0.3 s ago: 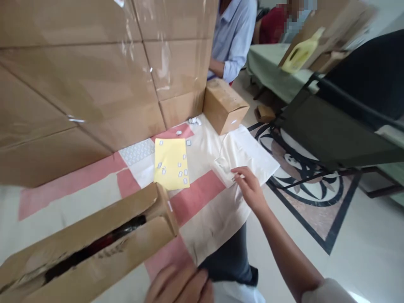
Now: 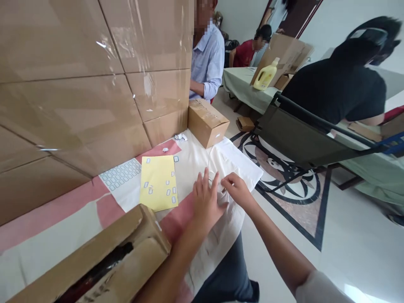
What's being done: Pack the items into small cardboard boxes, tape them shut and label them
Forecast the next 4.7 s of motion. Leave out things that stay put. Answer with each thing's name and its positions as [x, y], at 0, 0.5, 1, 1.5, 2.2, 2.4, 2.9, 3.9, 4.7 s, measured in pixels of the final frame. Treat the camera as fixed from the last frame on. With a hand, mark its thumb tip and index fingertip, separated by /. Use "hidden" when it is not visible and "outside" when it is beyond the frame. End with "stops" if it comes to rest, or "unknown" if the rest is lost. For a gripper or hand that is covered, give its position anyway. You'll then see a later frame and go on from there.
strip of clear tape: hidden hidden hidden [225, 193] [224, 195] [223, 196] [227, 202] outside outside
left hand: [223, 199]/[217, 174] [220, 192]/[214, 170] [222, 193]/[214, 171] [224, 191]/[213, 170] [223, 191]/[214, 170] [223, 192]/[214, 170] [225, 196]/[219, 170] unknown
right hand: [221, 181]/[222, 186] [219, 181]/[223, 189] [221, 187]/[230, 197] [224, 192]/[238, 203] [223, 192]/[231, 202] [226, 192]/[236, 206] [231, 196]/[240, 211] unknown

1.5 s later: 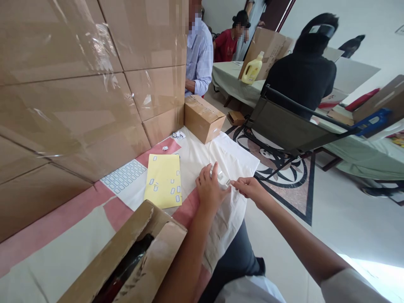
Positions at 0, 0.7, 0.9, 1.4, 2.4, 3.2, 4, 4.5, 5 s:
long cardboard box with torn flaps: [131, 259] [131, 259] [131, 259] [131, 259] [131, 259] [131, 259] [131, 259] [106, 295] [112, 269]
strip of clear tape: [230, 183] [229, 185] [228, 186] [232, 190] outside outside hidden hidden hidden
left hand: [228, 182]/[215, 163] [226, 182]/[216, 163] [226, 183]/[216, 163] [229, 186]/[223, 162] outside outside unknown
right hand: [229, 182]/[242, 190] [228, 182]/[236, 190] [230, 182]/[241, 194] [236, 184]/[245, 197] outside outside outside/[206, 302] outside/[95, 274] [120, 296]/[100, 262]

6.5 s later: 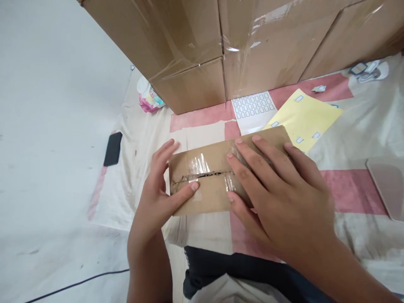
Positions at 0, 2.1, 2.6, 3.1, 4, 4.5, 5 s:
long cardboard box with torn flaps: [224, 173] [184, 177] stops
yellow label sheet: [304, 120] [284, 135] [314, 128] [292, 112] [266, 114] [280, 108] [283, 111]
strip of clear tape: [198, 171] [176, 183] stops
small white label sticker: hidden [361, 170] [361, 170] [319, 146] [299, 137] [302, 137] [306, 138]
right hand: [232, 189]/[224, 159] [310, 125]/[324, 101] [336, 104]/[343, 86] [298, 152]/[312, 160] [287, 145]/[294, 153] [292, 145]/[287, 153] [294, 149]/[297, 156]

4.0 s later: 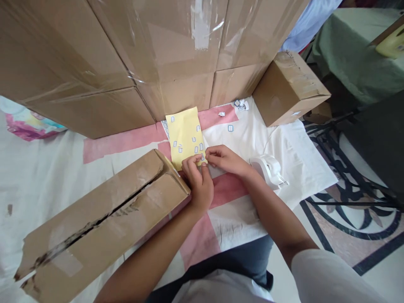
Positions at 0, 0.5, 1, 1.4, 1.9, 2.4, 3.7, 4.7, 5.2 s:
yellow label sheet: [186, 137] [193, 132] [196, 134] [197, 138] [193, 134] [193, 134] [191, 132] stops

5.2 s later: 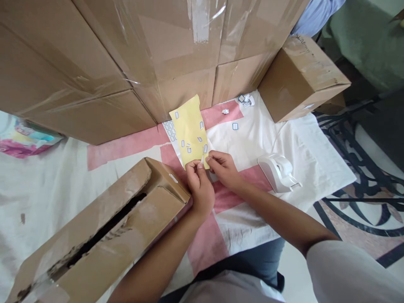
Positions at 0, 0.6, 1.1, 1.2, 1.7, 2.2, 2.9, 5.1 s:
long cardboard box with torn flaps: [103, 236] [103, 236] [103, 236] [103, 236] [103, 236] [127, 210] [140, 209] hidden
yellow label sheet: [190, 132] [189, 132] [196, 128] [202, 122] [206, 136] stops
small white label sticker: [203, 162] [202, 160] [202, 162] [203, 161] [209, 164] [203, 160] [184, 200] hidden
left hand: [200, 163]/[203, 165] [199, 164]/[202, 165] [199, 164]/[202, 167] [199, 164]/[202, 168] [204, 163]/[205, 165] [131, 227]/[106, 202] [115, 240]/[107, 202] [24, 160]/outside
right hand: [207, 158]/[213, 168] [206, 157]/[213, 168] [213, 151]/[219, 162] [226, 144]/[228, 146] [211, 161]/[210, 162] [203, 162]/[198, 159] [189, 205]/[178, 204] [232, 91]/[257, 34]

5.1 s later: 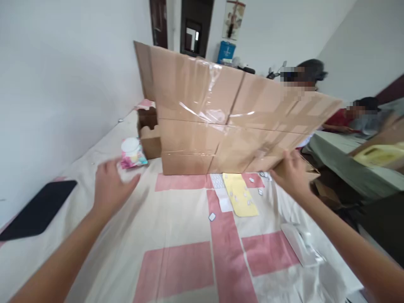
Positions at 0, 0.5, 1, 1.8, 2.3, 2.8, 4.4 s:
pastel wet wipes pack: [133, 156] [116, 146] [131, 175] outside outside outside [214, 271]
cardboard box with notched flaps: [149, 134] [148, 131] [151, 163] outside outside outside [207, 285]
left hand: [146, 174]/[128, 161] [106, 153]/[96, 149] unknown
right hand: [266, 171]/[280, 153] [125, 137]/[135, 139] unknown

